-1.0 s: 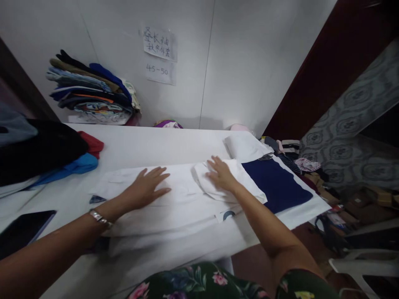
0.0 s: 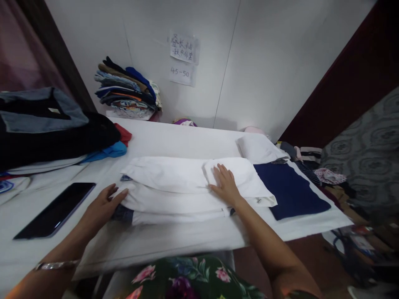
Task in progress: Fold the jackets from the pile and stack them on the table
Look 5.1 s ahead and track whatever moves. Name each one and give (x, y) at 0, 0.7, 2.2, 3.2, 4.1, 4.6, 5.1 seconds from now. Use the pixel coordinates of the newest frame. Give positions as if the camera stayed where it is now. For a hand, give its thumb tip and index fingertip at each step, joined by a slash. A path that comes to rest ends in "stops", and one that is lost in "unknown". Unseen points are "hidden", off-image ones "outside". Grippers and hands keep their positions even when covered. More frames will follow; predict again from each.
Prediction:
left hand: (125, 188)/(117, 182) (219, 175)/(218, 178) (211, 159)/(208, 157) (223, 178)/(220, 170) (211, 181)/(210, 170) (119, 182)/(119, 184) (128, 172)/(138, 177)
right hand: (210, 186)/(211, 170) (235, 169)/(231, 171) (210, 201)/(206, 192) (232, 183)/(235, 174) (232, 176)/(234, 168) (186, 181)/(187, 169) (168, 186)/(174, 173)

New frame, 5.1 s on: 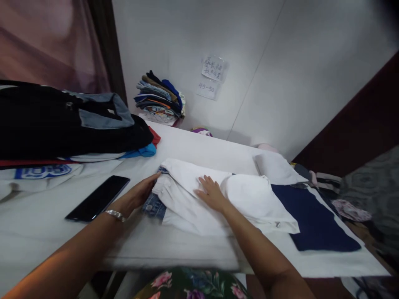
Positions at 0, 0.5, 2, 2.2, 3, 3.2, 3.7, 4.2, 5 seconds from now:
white jacket with denim hem: (215, 201) (219, 195) (251, 203) (252, 201) (248, 201) (246, 200) (220, 197) (220, 193) (226, 197)
left hand: (164, 172)/(170, 178) (188, 154)/(200, 159) (263, 209)/(261, 193) (263, 210)/(261, 193) (240, 180)/(231, 179) unknown
right hand: (195, 191)/(198, 179) (217, 165)/(207, 160) (288, 198)/(287, 189) (281, 192)/(285, 179) (272, 197)/(277, 189) (272, 198)/(275, 190) (247, 204)/(252, 192) (234, 175)/(237, 166) (263, 188)/(262, 183)

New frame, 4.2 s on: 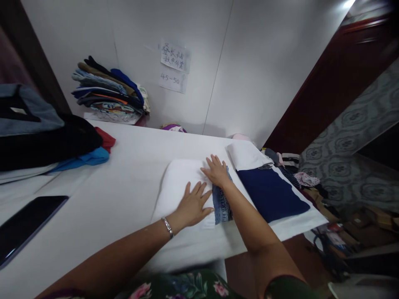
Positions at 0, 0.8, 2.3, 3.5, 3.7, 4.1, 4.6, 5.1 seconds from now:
left hand: (214, 208)/(212, 191) (190, 192)/(189, 182) (176, 190)/(165, 180) (177, 191)/(165, 181) (177, 190)/(165, 181) (177, 191)/(165, 181) (177, 190)/(164, 181) (177, 183)/(179, 193)
right hand: (203, 170)/(206, 160) (232, 177)/(232, 172) (233, 210)/(235, 213) (240, 208)/(240, 217) (236, 201)/(234, 206) (235, 201)/(233, 203) (211, 188)/(215, 178) (234, 207)/(240, 198)

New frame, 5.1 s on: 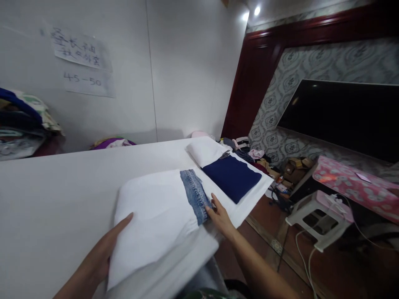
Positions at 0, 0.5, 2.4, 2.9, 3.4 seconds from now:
white jacket with denim hem: (159, 214) (164, 210) (231, 170) stops
left hand: (131, 214)/(140, 224) (143, 216)/(147, 215) (210, 190)/(207, 193) (209, 194)/(206, 194) (209, 194)/(207, 194)
right hand: (207, 207)/(210, 195) (206, 217)/(196, 226) (248, 171)/(248, 171) unknown

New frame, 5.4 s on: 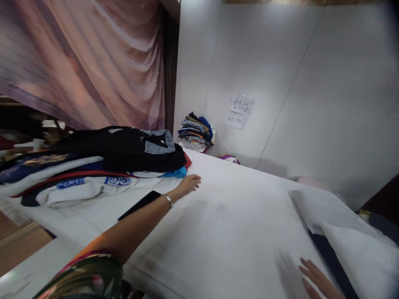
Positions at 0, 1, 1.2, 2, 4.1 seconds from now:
black jacket with white stripes and denim collar: (115, 145) (94, 132) (104, 132) (227, 208) (219, 208)
left hand: (201, 181)/(201, 180) (145, 102)/(144, 108) (191, 109)/(189, 115) (263, 204)/(261, 201) (212, 193)/(210, 188)

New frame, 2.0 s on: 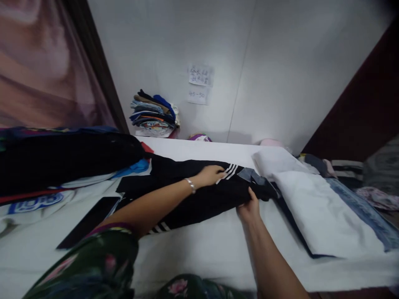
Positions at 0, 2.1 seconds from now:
black jacket with white stripes and denim collar: (190, 191) (182, 194)
left hand: (226, 175)/(225, 173) (177, 180)/(176, 175)
right hand: (246, 188)/(244, 185) (229, 178)/(231, 177)

